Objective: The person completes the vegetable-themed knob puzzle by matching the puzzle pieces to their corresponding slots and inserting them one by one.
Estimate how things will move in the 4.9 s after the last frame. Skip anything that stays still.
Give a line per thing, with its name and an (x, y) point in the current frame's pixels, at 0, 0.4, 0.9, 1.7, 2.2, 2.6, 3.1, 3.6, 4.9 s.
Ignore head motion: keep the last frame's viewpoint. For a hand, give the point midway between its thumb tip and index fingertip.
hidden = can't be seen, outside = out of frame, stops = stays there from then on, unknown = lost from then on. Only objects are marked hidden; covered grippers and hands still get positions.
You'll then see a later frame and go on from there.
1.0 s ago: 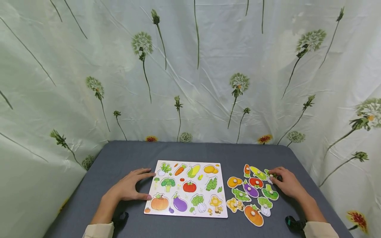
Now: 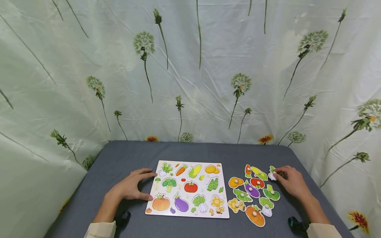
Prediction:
white radish puzzle piece: (273, 173) (262, 168) (243, 163) (216, 158) (202, 159) (191, 161) (175, 167) (166, 169) (163, 171)
right hand: (273, 175) (263, 169) (244, 164) (216, 160) (201, 161) (190, 163) (173, 169) (164, 171) (160, 171)

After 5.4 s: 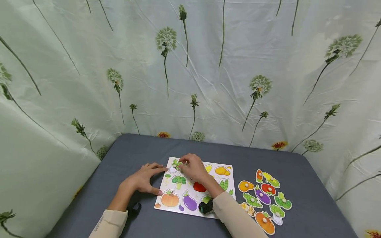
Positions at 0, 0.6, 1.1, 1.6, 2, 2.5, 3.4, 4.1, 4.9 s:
orange carrot puzzle piece: (260, 176) (260, 176) (260, 176) (260, 175) (260, 175) (260, 175) (260, 174) (256, 168) (247, 163)
right hand: (177, 165) (195, 164) (215, 162) (238, 163) (251, 166) (256, 173) (260, 176) (256, 169) (246, 163)

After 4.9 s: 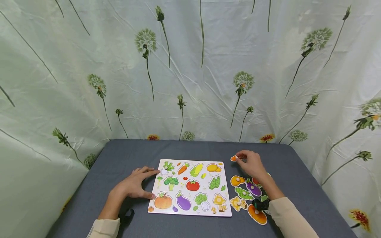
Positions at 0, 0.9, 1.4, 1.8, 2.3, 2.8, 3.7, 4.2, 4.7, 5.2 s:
orange carrot puzzle piece: (236, 159) (215, 156) (205, 157) (197, 160) (187, 166) (182, 169) stops
right hand: (235, 159) (214, 157) (203, 158) (195, 161) (186, 166) (180, 169) (179, 171) (188, 166) (201, 166) (219, 162)

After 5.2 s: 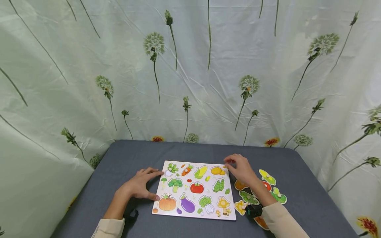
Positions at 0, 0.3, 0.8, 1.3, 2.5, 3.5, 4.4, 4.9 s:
yellow-green corn puzzle piece: (267, 177) (267, 177) (267, 177) (267, 177) (267, 177) (267, 171) (260, 167) (252, 164)
right hand: (224, 165) (236, 164) (250, 167) (259, 171) (266, 178) (267, 173) (260, 168) (253, 166)

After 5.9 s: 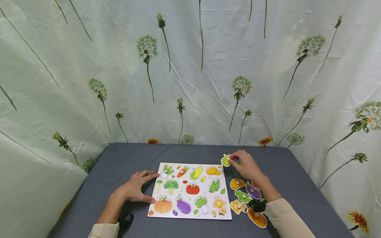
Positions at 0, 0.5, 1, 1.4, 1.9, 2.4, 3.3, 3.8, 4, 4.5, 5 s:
yellow-green corn puzzle piece: (227, 161) (217, 162) (207, 165) (200, 168) (195, 173) stops
right hand: (227, 162) (217, 164) (207, 166) (200, 170) (195, 174) (195, 175) (198, 172) (209, 167) (214, 166) (227, 169) (233, 176)

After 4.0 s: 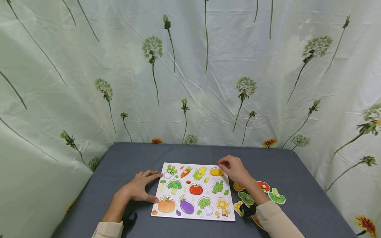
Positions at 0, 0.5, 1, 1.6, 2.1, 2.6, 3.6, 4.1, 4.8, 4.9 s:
golden potato puzzle piece: (240, 186) (240, 186) (240, 186) (240, 186) (241, 186) (241, 185) (240, 177) (235, 171) (229, 166) (228, 165)
right hand: (217, 167) (231, 170) (237, 177) (237, 185) (239, 186) (240, 186) (239, 179) (234, 173) (229, 169) (228, 169)

